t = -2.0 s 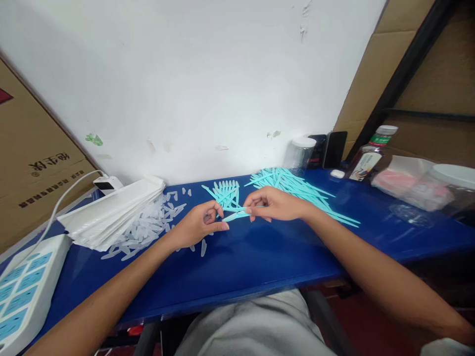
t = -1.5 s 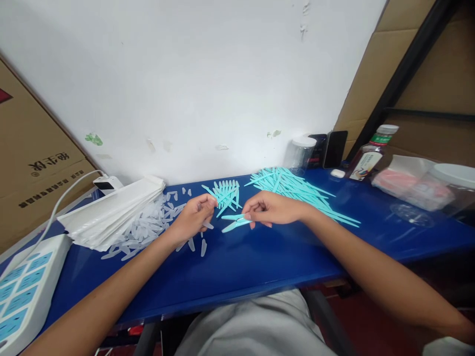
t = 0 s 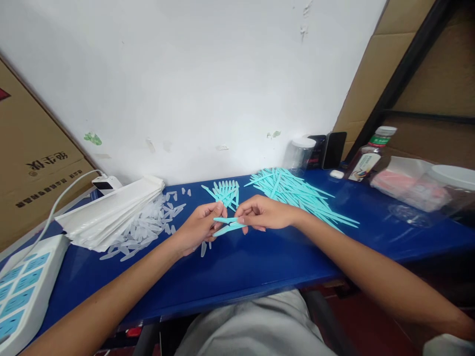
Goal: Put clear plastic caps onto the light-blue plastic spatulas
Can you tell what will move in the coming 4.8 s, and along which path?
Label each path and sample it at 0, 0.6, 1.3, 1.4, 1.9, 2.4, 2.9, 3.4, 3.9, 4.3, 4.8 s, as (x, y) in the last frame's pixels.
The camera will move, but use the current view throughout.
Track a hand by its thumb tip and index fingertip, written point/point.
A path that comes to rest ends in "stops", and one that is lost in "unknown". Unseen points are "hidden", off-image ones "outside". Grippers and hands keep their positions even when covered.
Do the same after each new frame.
light-blue plastic spatula: (232, 221) (233, 221) (230, 226) (229, 227) (230, 225) (239, 212) (236, 219) (234, 220) (231, 217) (228, 218) (227, 218)
light-blue plastic spatula: (233, 227) (236, 227) (233, 232) (232, 234) (233, 232) (241, 219) (239, 227) (237, 227) (234, 224) (231, 226) (230, 227)
clear plastic cap: (218, 220) (221, 220) (217, 225) (216, 226) (217, 224) (227, 210) (224, 218) (221, 218) (219, 215) (216, 214) (214, 214)
left hand: (226, 203)/(222, 223) (216, 204)/(220, 203) (219, 196)/(222, 199) (221, 197)/(224, 199) (222, 199)/(226, 200) (223, 202)/(221, 196) (222, 202)/(219, 197) (218, 199)/(214, 194) (216, 196)/(210, 194) (211, 192)/(205, 194) (210, 193)/(205, 194)
right hand: (236, 223)/(238, 229) (239, 224)/(243, 229) (235, 229)/(240, 234) (234, 230)/(239, 236) (235, 226)/(238, 235) (244, 214)/(251, 224) (242, 221)/(247, 228) (239, 221)/(242, 229) (237, 219)/(240, 228) (234, 221)/(236, 229) (234, 222)/(235, 231)

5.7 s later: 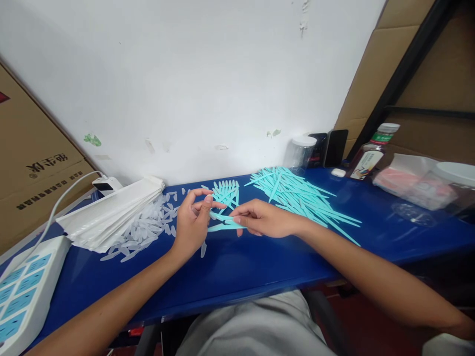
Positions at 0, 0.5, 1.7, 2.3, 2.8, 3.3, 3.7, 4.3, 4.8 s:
light-blue plastic spatula: (226, 219) (233, 214) (239, 208) (235, 210) (243, 190) (244, 183) (246, 185) (238, 195) hidden
light-blue plastic spatula: (229, 226) (235, 221) (236, 220) (234, 221) (243, 196) (244, 191) (249, 188) (255, 198) (238, 200)
clear plastic cap: (215, 215) (220, 211) (226, 207) (223, 208) hidden hidden hidden hidden hidden
left hand: (213, 196)/(211, 196) (217, 200)/(215, 196) (202, 187)/(216, 219) (191, 184)/(201, 207) (192, 184)/(202, 207) (192, 185)/(204, 207) (191, 185)/(204, 207) (192, 186)/(204, 208) (184, 184)/(193, 201)
right hand: (230, 221)/(234, 233) (238, 216)/(238, 226) (236, 219)/(244, 219) (236, 215)/(240, 221) (246, 193)/(245, 195) (247, 185)/(245, 185) (246, 189)/(249, 194) (247, 182)/(242, 187) (224, 204)/(229, 212)

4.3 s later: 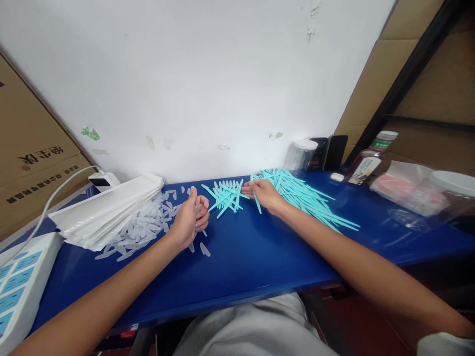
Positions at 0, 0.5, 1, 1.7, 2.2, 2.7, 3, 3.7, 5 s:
light-blue plastic spatula: (256, 199) (241, 200) (221, 222) (245, 201) (254, 206) (249, 209) (249, 208) (238, 201) hidden
clear plastic cap: hidden hidden hidden (237, 218) (250, 233) (238, 225) (237, 221) (223, 203) hidden
left hand: (194, 185)/(206, 207) (187, 183)/(195, 200) (188, 188)/(194, 201) (237, 220)/(229, 228) (234, 221)/(229, 226) (238, 229)/(236, 233) (236, 223)/(235, 231) (221, 203)/(226, 209) (220, 207)/(214, 211)
right hand: (249, 183)/(244, 187) (227, 204)/(231, 212) (217, 228)/(221, 230) (231, 211)/(237, 215) (249, 227)/(245, 220) (242, 231)/(247, 226) (241, 230)/(246, 225) (248, 201)/(246, 208) (243, 204)/(244, 207)

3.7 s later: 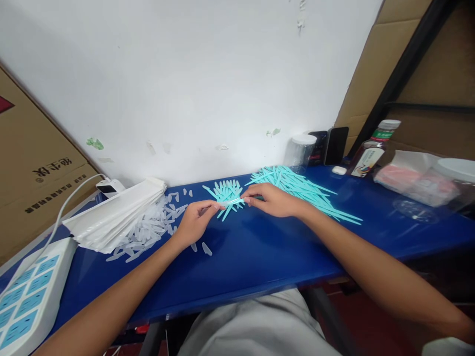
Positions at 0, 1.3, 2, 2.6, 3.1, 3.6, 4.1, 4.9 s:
left hand: (220, 204)/(226, 210) (220, 207)/(215, 211) (237, 227)/(234, 219) (222, 211)/(223, 203) (220, 208)/(218, 200) (221, 207)/(218, 199) (222, 209)/(225, 200) (223, 211)/(220, 198)
right hand: (246, 200)/(245, 208) (243, 203)/(244, 206) (238, 205)/(240, 206) (242, 206)/(251, 211) (237, 204)/(242, 204) (235, 204)/(237, 203) (240, 210)/(236, 210) (230, 210)/(228, 198)

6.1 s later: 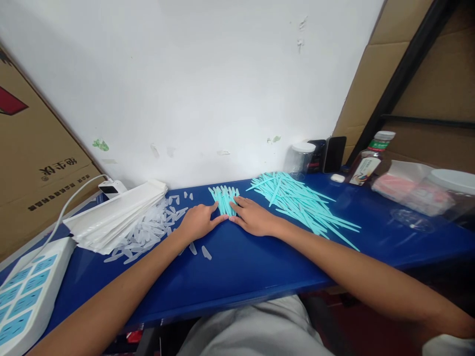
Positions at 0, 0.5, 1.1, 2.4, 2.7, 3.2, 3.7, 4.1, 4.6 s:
clear plastic cap: (206, 253) (206, 253) (206, 253) (206, 253) (206, 253) (206, 253) (210, 250) (218, 244) (237, 211)
clear plastic cap: hidden hidden (183, 249) (183, 249) (183, 249) (183, 249) (186, 251) (192, 238) hidden
clear plastic cap: (193, 249) (193, 249) (193, 249) (193, 249) (193, 249) (193, 249) (193, 249) (193, 249) (200, 239)
left hand: (227, 217)/(218, 204) (229, 218)/(214, 200) (227, 217)/(215, 198) (206, 250)/(191, 234) (218, 231)/(200, 232) (198, 236)/(181, 231) (192, 252)/(181, 251) (195, 243)/(182, 246) (207, 229)/(191, 238)
right hand: (229, 220)/(228, 204) (235, 217)/(233, 200) (230, 221)/(234, 196) (257, 191)/(258, 194) (257, 191)/(257, 195) (232, 221)/(230, 222) (214, 251)/(213, 249) (224, 247)/(223, 244) (240, 217)/(235, 216)

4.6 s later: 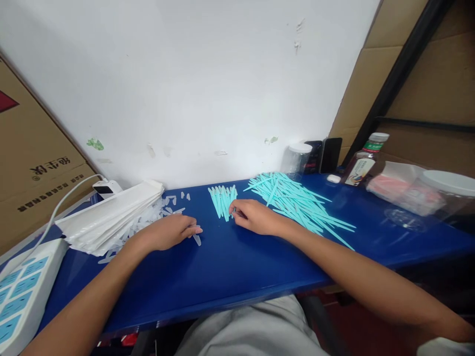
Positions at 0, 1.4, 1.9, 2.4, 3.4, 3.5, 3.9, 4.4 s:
light-blue plastic spatula: hidden (270, 181) (260, 180) (242, 194) (241, 197) (241, 197) (238, 200) (236, 202)
clear plastic cap: (197, 239) (199, 239) (216, 218) (225, 219) (227, 220) (228, 221) (230, 225) (227, 229)
left hand: (203, 230)/(188, 238) (199, 239)/(197, 238) (217, 224)/(207, 234) (224, 228)/(215, 234) (223, 226)/(218, 230) (223, 227)/(218, 230) (225, 229)/(220, 232) (225, 228)/(222, 230)
right hand: (237, 217)/(232, 217) (267, 184)/(268, 182) (254, 178)/(259, 185) (241, 185)/(238, 193) (234, 198)/(237, 201) (234, 197)/(238, 200) (231, 201)/(235, 208) (228, 207)/(232, 213)

